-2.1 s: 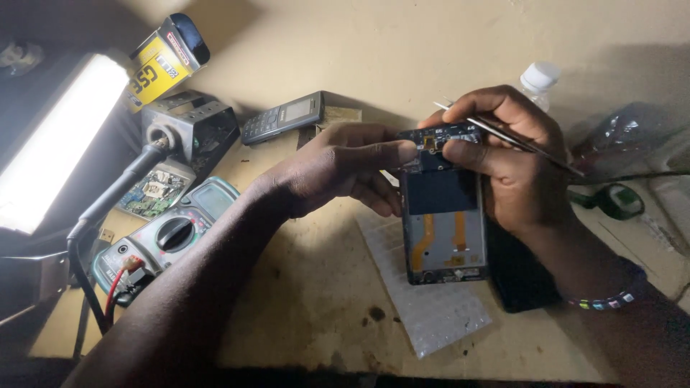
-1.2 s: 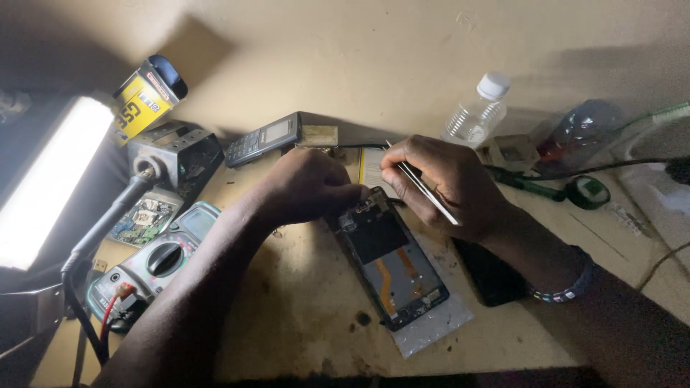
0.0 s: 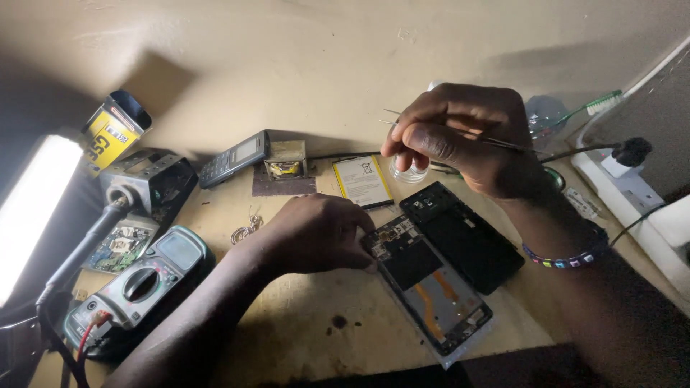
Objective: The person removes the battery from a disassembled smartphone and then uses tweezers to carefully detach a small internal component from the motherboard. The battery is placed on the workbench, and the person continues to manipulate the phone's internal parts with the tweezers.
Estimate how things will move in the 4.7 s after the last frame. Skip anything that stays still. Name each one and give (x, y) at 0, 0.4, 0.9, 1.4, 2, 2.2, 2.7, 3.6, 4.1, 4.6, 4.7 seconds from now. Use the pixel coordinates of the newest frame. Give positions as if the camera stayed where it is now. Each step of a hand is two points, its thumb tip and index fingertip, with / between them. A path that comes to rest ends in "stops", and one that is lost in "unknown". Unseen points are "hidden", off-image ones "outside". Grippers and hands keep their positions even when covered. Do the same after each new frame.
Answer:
opened smartphone chassis: (427, 285) (455, 267) (455, 273) stops
metal tweezers: (466, 136) (432, 162) (405, 211) (403, 220) (380, 186) (386, 178) (394, 160) (401, 155) (403, 151) (391, 155) (390, 155)
white and yellow phone battery: (362, 182) (362, 182) (362, 182) (362, 182) (350, 186) (347, 187) (332, 179) (327, 179) (323, 176) (314, 176) (314, 175)
translucent plastic sheet: (427, 300) (453, 282) (451, 289) stops
black phone back cover: (461, 236) (481, 228) (475, 224) stops
left hand: (368, 265)/(369, 237) (387, 252)/(387, 217) (351, 200)/(350, 194) (346, 203)/(342, 200) (327, 190)/(329, 191) (325, 191)/(326, 194) (325, 188)/(317, 191) (355, 204)/(321, 170) (364, 180)/(328, 157) (342, 165)/(322, 154) (339, 163)/(323, 154)
right hand: (405, 134)/(396, 140) (379, 176)/(374, 186) (387, 242)/(385, 223) (402, 242)/(395, 223) (364, 188)/(365, 182) (363, 180)/(364, 169) (368, 175)/(364, 153) (357, 161)/(358, 151) (355, 156)/(356, 145) (346, 157)/(343, 149) (348, 157)/(342, 148)

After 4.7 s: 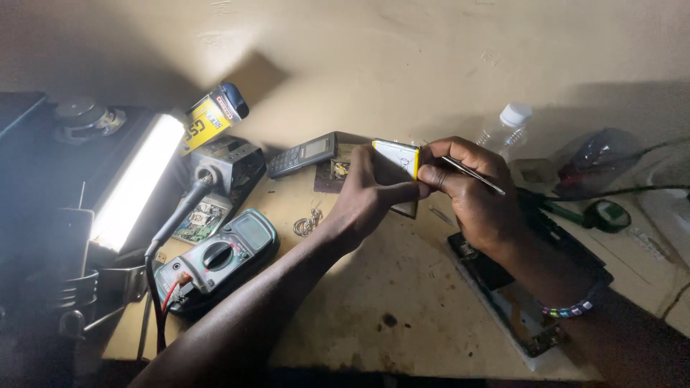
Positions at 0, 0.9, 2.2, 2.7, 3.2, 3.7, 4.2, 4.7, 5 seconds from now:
metal tweezers: (463, 168) (467, 171) (462, 177) (452, 185) (451, 189) stops
white and yellow phone battery: (395, 177) (398, 143) (394, 152) (393, 157) (394, 163) (397, 164) (400, 169) stops
left hand: (412, 170)/(392, 160) (433, 156)/(407, 150) (433, 150)/(401, 146) (439, 154)/(403, 149) (440, 158)/(403, 151) (430, 166)/(399, 158) (425, 173)/(399, 163) (425, 175)/(405, 161) (427, 180)/(409, 166)
right hand: (421, 165)/(415, 157) (428, 160)/(419, 154) (425, 172)/(412, 166) (422, 173)/(410, 166) (408, 179)/(405, 172) (414, 178)/(412, 174) (414, 186)/(407, 177) stops

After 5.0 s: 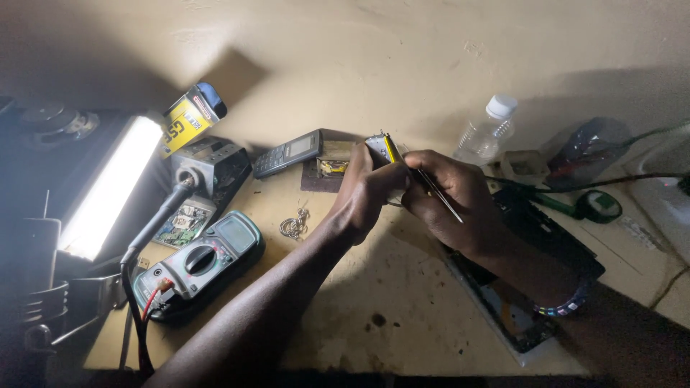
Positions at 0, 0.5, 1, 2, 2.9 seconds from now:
metal tweezers: (434, 188) (438, 180) (426, 157) (385, 228) (385, 228)
white and yellow phone battery: (386, 168) (387, 163) (359, 131) (395, 153) (402, 167)
clear plastic bottle with white cap: (482, 136) (482, 136) (482, 136) (473, 148) (467, 135)
left hand: (413, 176)/(396, 162) (408, 169)/(392, 157) (380, 138)/(345, 115) (416, 150)/(415, 150) (404, 164)/(414, 160)
right hand: (401, 185)/(393, 176) (403, 178)/(398, 171) (402, 170)/(408, 201) (463, 160)/(513, 118) (483, 140)/(454, 109)

